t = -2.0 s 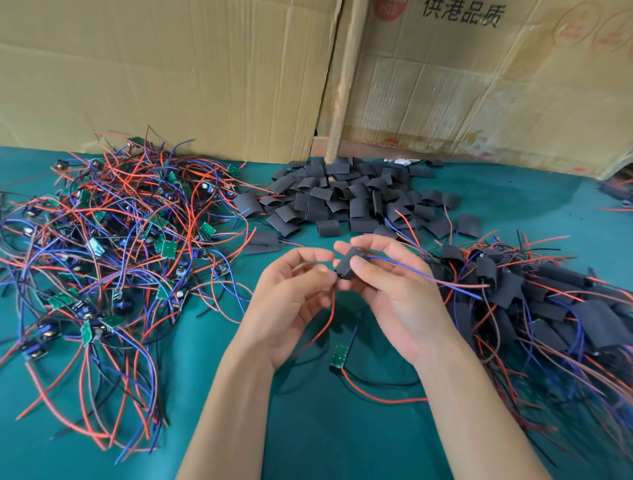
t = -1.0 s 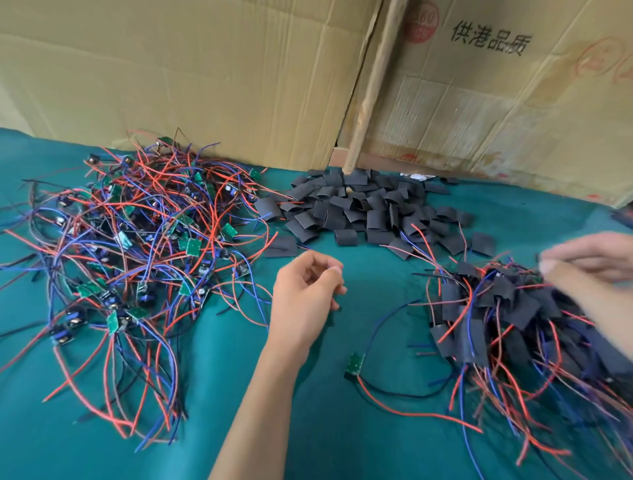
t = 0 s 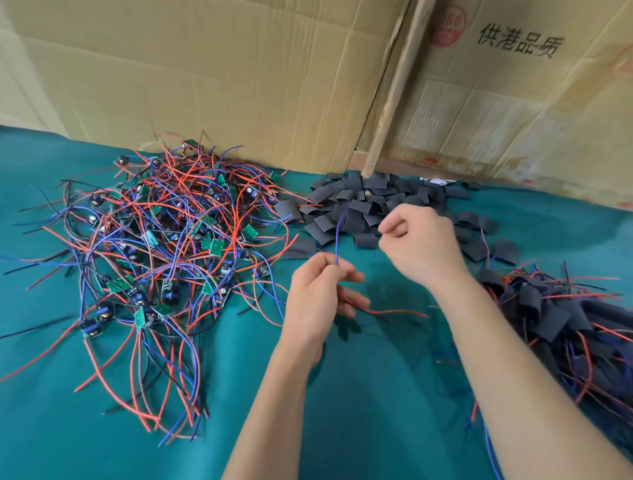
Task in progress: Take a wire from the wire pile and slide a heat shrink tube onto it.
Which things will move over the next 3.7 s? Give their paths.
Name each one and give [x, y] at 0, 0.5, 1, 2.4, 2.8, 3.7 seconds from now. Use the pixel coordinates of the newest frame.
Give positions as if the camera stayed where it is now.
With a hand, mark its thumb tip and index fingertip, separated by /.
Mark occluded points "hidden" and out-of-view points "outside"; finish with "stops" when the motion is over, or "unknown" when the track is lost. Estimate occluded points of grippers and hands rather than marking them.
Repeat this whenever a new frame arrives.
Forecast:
green circuit board with wires: [338, 289] [339, 289] [360, 288] [373, 288] [379, 289] [387, 275]
black heat shrink tube: [365, 240] [371, 255] [377, 281] [387, 280] [392, 274] [390, 270]
left hand: [338, 277]/[350, 274] [338, 261]/[348, 268] [351, 274]/[359, 282] [363, 297]/[366, 252] [370, 283]/[369, 271] [388, 273]/[366, 284]
right hand: [385, 242]/[378, 232] [364, 261]/[362, 260] [369, 290]/[375, 272] [385, 277]/[390, 275] [392, 272]/[397, 269] [393, 265]/[388, 259]

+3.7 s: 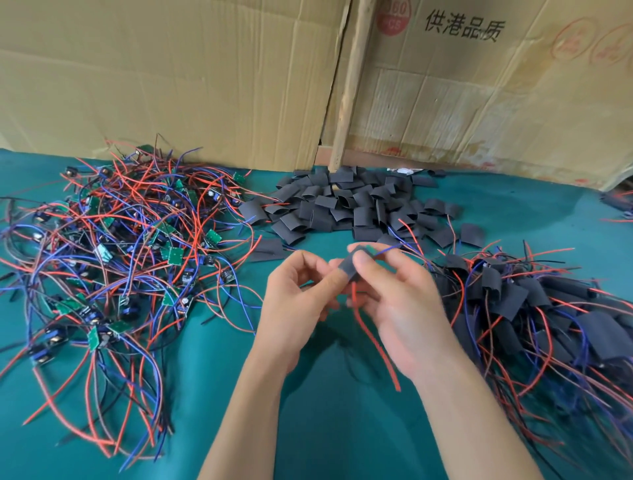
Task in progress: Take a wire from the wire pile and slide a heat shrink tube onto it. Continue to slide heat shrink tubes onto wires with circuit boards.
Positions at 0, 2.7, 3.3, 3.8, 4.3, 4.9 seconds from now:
green circuit board with wires: hidden [276, 156] [315, 284] [321, 287] [328, 290] [324, 291]
black heat shrink tube: [267, 248] [267, 248] [267, 248] [292, 216] [322, 178] [407, 242]
left hand: [350, 268]/[329, 280] [339, 285]/[349, 283] [319, 263]/[337, 273] [341, 289]/[334, 295] [336, 276]/[352, 270] [326, 272]/[341, 267]
right hand: [354, 259]/[349, 253] [264, 173]/[278, 167] [315, 232]/[309, 236] [257, 266]/[261, 248] [309, 196]/[314, 176] [414, 234]/[416, 242]

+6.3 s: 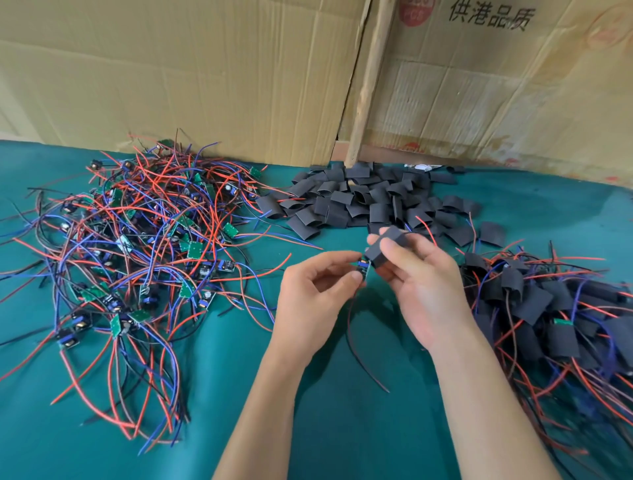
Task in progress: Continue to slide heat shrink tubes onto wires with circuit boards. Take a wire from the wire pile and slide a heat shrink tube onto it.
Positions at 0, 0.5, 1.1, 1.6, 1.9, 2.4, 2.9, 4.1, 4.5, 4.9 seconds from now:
green circuit board with wires: [362, 267] [363, 269] [358, 262] [463, 258] hidden hidden hidden hidden hidden hidden
black heat shrink tube: [384, 245] [375, 250] [369, 247] [461, 241] hidden hidden hidden hidden hidden hidden
green circuit board with wires: hidden hidden hidden hidden hidden [222, 248] [233, 201] [314, 283] [314, 287] [325, 294]
black heat shrink tube: hidden hidden hidden hidden hidden hidden hidden hidden [333, 203] [341, 263]
left hand: [356, 277]/[362, 259] [357, 278]/[355, 267] [352, 268]/[340, 263] [373, 280]/[363, 276] [357, 280]/[358, 278] unknown
right hand: [385, 244]/[382, 234] [376, 247]/[370, 240] [375, 243]/[366, 236] [464, 235]/[450, 224] [539, 231]/[569, 240] [241, 238]/[229, 228] [238, 196]/[253, 196] [296, 217]/[316, 210] [344, 202]/[350, 215] [338, 273]/[342, 278]

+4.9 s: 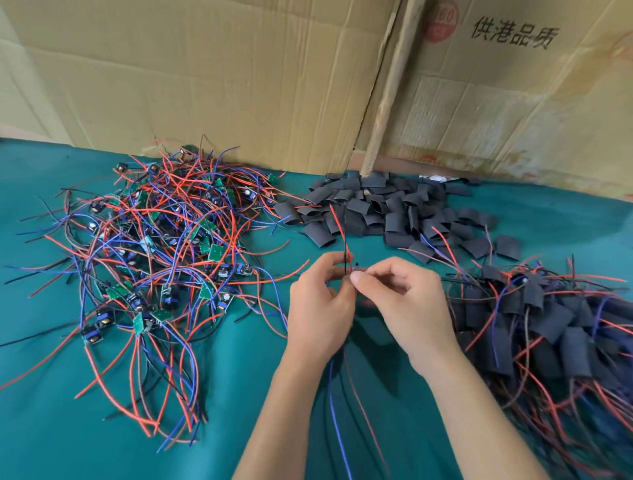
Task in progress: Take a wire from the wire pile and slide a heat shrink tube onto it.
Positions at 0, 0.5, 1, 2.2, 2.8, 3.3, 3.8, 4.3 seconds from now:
green circuit board with wires: [341, 302] [349, 306] [358, 312] [374, 329] [368, 304] [382, 285] [383, 288] [385, 290]
black heat shrink tube: [358, 271] [377, 276] [441, 248] [394, 276] [431, 262] [400, 274] stops
left hand: [348, 280]/[357, 261] [352, 294]/[365, 273] [364, 294]/[379, 274] [381, 294]/[385, 292] [389, 305]/[381, 290] [373, 296]/[379, 283] [374, 294]/[378, 289] [375, 298]/[384, 291]
right hand: [355, 281]/[359, 286] [371, 283]/[388, 283] [440, 250]/[457, 249] [390, 280]/[398, 265] [425, 263]/[444, 258] [395, 275]/[402, 261] [399, 273]/[399, 258] [403, 274]/[398, 259]

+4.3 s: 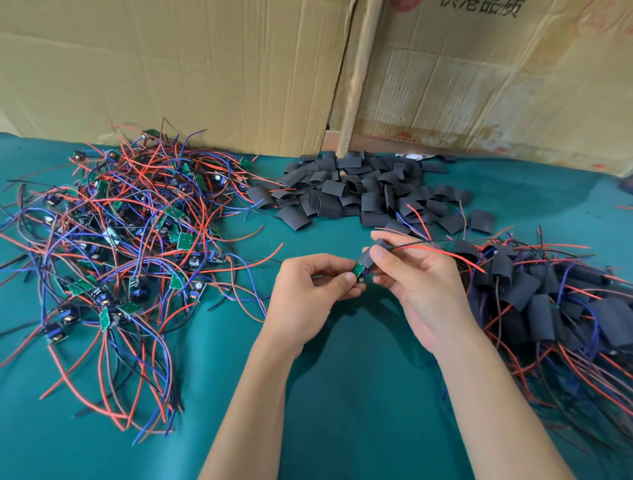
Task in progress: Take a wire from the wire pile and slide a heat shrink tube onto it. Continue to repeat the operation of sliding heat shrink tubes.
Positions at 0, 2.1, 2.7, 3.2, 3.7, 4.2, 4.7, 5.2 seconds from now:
green circuit board with wires: [217, 257] [217, 257] [215, 256] [325, 177] [344, 260] [386, 259] [354, 272] [327, 273]
right hand: [376, 252]/[372, 237] [256, 261]/[251, 259] [258, 263]/[255, 261] [361, 175]/[354, 182] [335, 287]/[337, 300] [391, 258]/[382, 252] [351, 286]/[351, 276] [330, 226]/[338, 202]

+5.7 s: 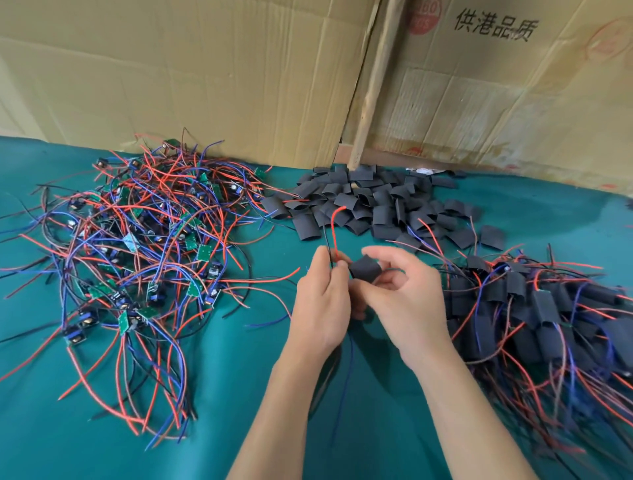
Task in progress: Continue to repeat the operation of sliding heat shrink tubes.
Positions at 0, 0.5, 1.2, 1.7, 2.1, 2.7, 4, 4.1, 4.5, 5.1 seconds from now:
black heat shrink tube: [365, 268] [358, 268] [407, 245] [412, 239] [408, 239] [418, 243] [413, 252] [412, 253] [402, 257] [386, 265]
left hand: [340, 266]/[348, 272] [342, 257]/[349, 286] [354, 255]/[368, 229] [348, 259]/[360, 235] [344, 263]/[363, 240] [338, 288]/[384, 250] [334, 293]/[381, 275] [338, 287]/[382, 275] [376, 273]/[380, 269] [368, 270]/[373, 268]
right hand: [344, 289]/[361, 253] [354, 284]/[356, 258] [403, 248]/[415, 235] [413, 242]/[426, 240] [408, 242]/[422, 244] [425, 242]/[431, 240] [421, 246]/[422, 244] [420, 246]/[421, 243] [406, 252]/[411, 249] [390, 267]/[396, 254]

